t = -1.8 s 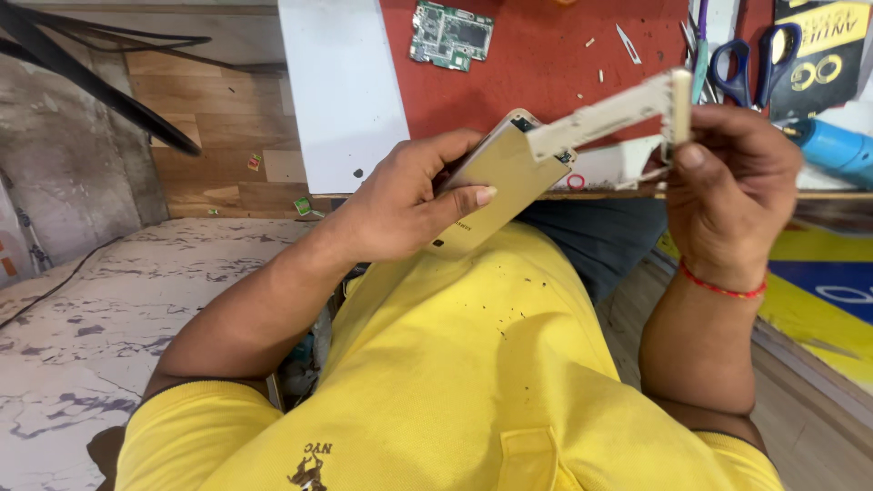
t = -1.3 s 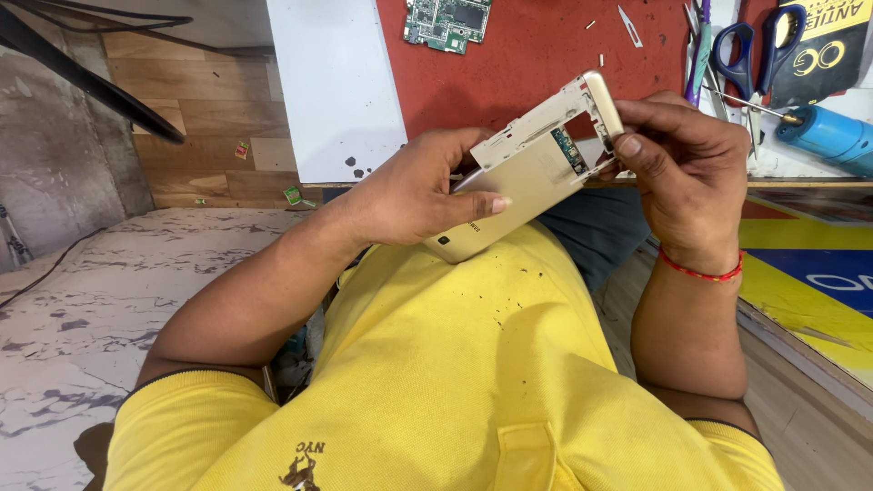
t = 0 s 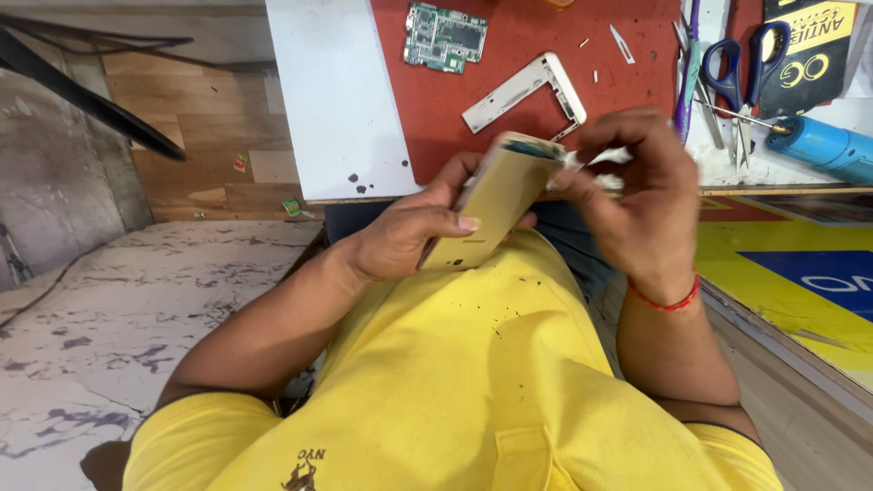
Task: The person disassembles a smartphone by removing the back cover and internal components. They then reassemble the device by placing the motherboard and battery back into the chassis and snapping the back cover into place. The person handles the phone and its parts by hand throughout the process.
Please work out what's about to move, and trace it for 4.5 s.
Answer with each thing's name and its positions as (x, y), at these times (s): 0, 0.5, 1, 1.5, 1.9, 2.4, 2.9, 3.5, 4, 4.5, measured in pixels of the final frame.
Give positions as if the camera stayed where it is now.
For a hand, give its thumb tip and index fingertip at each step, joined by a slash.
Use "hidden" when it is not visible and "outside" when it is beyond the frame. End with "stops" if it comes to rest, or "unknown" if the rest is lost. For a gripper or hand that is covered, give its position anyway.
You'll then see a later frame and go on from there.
gold Samsung smartphone: (494, 202) (512, 203) (508, 213) (513, 237) (516, 240) (516, 244) (507, 230) (489, 199) (502, 207) (498, 199)
left hand: (472, 222)/(501, 171) (542, 227)/(523, 109) (529, 197)/(522, 129) (543, 236)/(522, 158) (550, 245)/(528, 151) (549, 247)/(530, 153) (539, 225)/(518, 153) (450, 178)/(531, 156) (440, 157)/(521, 154) (443, 144)/(518, 130)
right hand: (562, 166)/(590, 134) (559, 171)/(566, 122) (535, 175)/(585, 153) (549, 202)/(579, 204) (554, 206)/(586, 203) (554, 208)/(582, 215) (554, 203)/(574, 184) (547, 182)/(578, 158) (525, 211)/(556, 179) (551, 177)/(575, 160)

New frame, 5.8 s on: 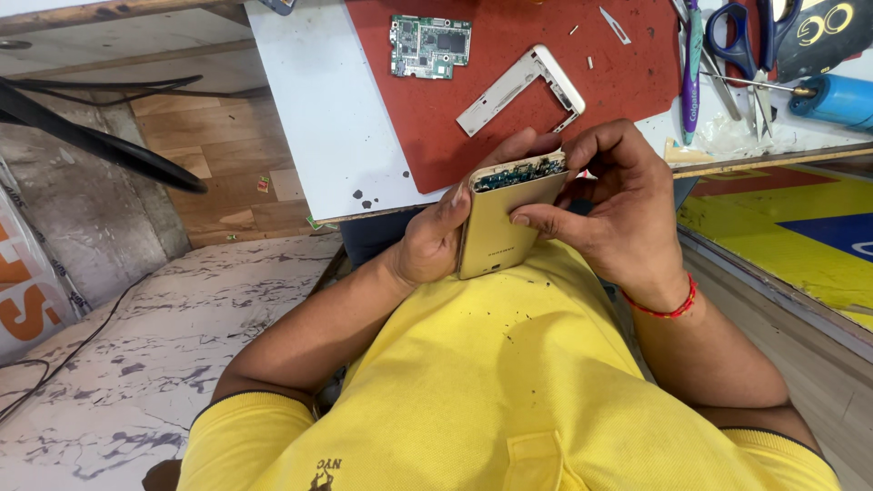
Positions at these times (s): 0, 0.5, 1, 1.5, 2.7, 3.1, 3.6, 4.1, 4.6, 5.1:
gold Samsung smartphone: (507, 214) (517, 209) (462, 202) (490, 213) (488, 217) (497, 211) (507, 212) (494, 218) (473, 223) (484, 202)
L-shaped cream plastic phone frame piece: (522, 74) (522, 74) (522, 74) (515, 67) (542, 136) (543, 139) (545, 142) (552, 136) (548, 129) (551, 127)
left hand: (466, 186)/(531, 135) (465, 177)/(534, 154) (406, 171)/(498, 179) (446, 208)/(504, 225) (480, 216)/(520, 220) (500, 216)/(529, 203) (513, 249)/(519, 140) (472, 202)/(528, 158) (423, 189)/(512, 215) (479, 218)/(510, 197)
right hand: (526, 211)/(574, 159) (545, 217)/(589, 172) (584, 137)/(583, 59) (562, 122)/(523, 36) (565, 165)/(521, 120) (562, 167)/(518, 131) (558, 168)/(522, 134) (561, 154)/(536, 120) (569, 162)/(534, 115) (577, 193)/(552, 102)

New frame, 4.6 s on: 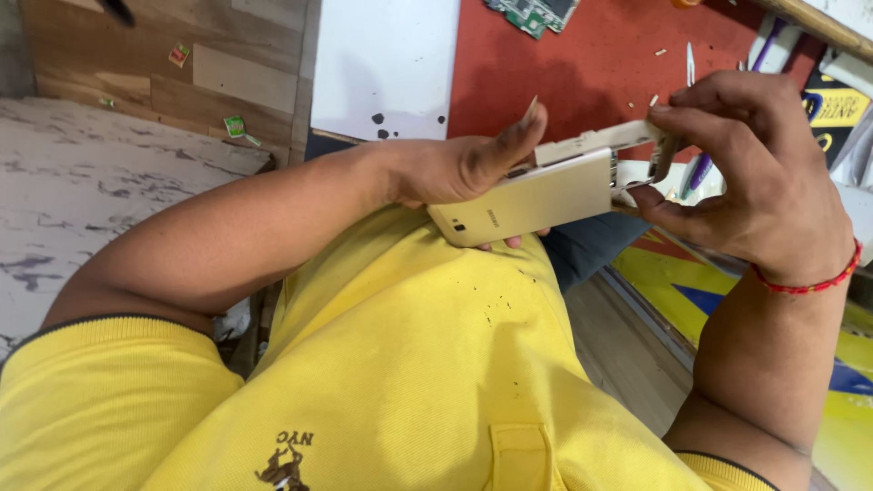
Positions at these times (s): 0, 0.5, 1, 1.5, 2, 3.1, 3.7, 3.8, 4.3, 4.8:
gold Samsung smartphone: (525, 198) (539, 181) (552, 191) (563, 197) (571, 200) (572, 205) (623, 163) (617, 154) (614, 148) (646, 133)
L-shaped cream plastic phone frame piece: (622, 136) (644, 133) (631, 143) (632, 149) (641, 151) hidden hidden hidden hidden hidden
left hand: (528, 138)/(543, 206) (543, 194)/(554, 187) (555, 208)/(574, 192) (564, 205)/(581, 191) (565, 210)/(585, 195) (563, 204)/(579, 195) (606, 169)/(613, 155) (583, 139)/(592, 134) (574, 121)/(590, 123) (635, 151)/(661, 102)
right hand: (641, 176)/(657, 114) (636, 209)/(671, 110) (647, 189)/(667, 163) (658, 175)/(666, 159) (671, 181)/(691, 182) (639, 201)/(660, 180) (671, 172)/(694, 134) (650, 172)/(688, 130) (620, 159)/(635, 134) (652, 160)/(679, 132)

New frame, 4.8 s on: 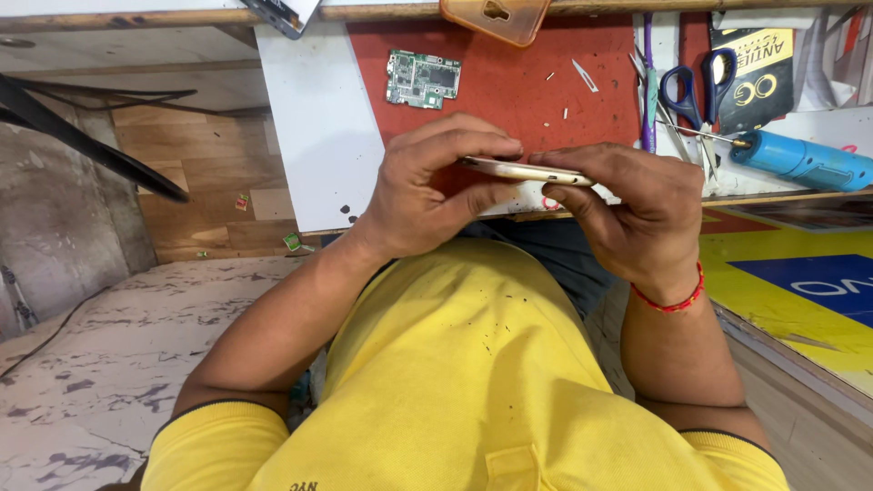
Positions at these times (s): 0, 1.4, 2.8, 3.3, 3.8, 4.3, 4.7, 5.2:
gold Samsung smartphone: (525, 170) (485, 150) (531, 189) (533, 171) (485, 152) (512, 147) (468, 168) (447, 164)
left hand: (515, 191)/(520, 148) (451, 157)/(446, 138) (502, 210)/(497, 169) (516, 196)/(517, 159) (436, 158)/(444, 140) (424, 143)/(452, 91) (466, 187)/(466, 125) (438, 168)/(460, 141)
right hand: (548, 185)/(555, 158) (499, 163)/(507, 140) (560, 199)/(564, 176) (548, 185)/(563, 163) (521, 185)/(534, 156) (578, 162)/(563, 147) (494, 211)/(491, 202) (484, 203)/(501, 163)

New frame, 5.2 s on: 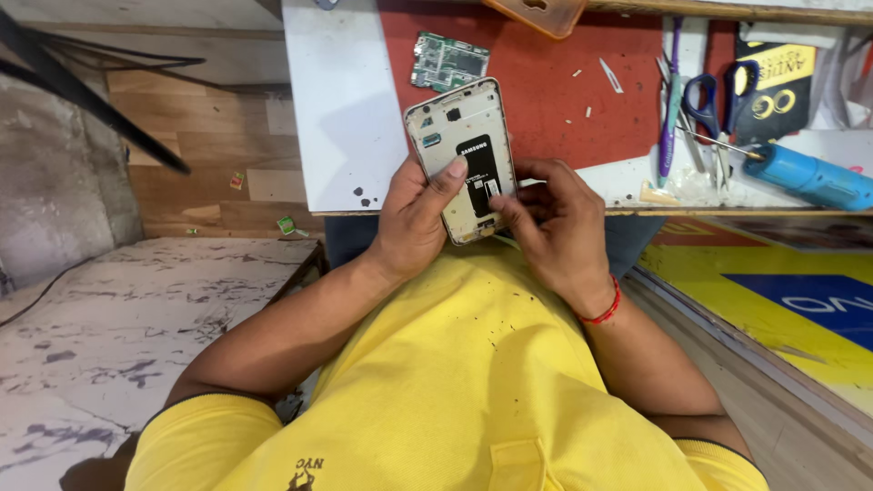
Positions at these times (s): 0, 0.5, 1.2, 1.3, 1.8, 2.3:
gold Samsung smartphone: (464, 161) (471, 172) (497, 187) (507, 176) (526, 167) (506, 159)
left hand: (456, 165)/(478, 140) (474, 164)/(506, 138) (510, 162)/(514, 151) (518, 160)/(514, 142) (527, 169)/(535, 95) (505, 196)/(481, 131)
right hand: (496, 202)/(515, 164) (508, 207)/(508, 185) (742, 168)/(747, 147) (756, 176)/(761, 154) (722, 173)/(742, 146) (531, 180)/(535, 156)

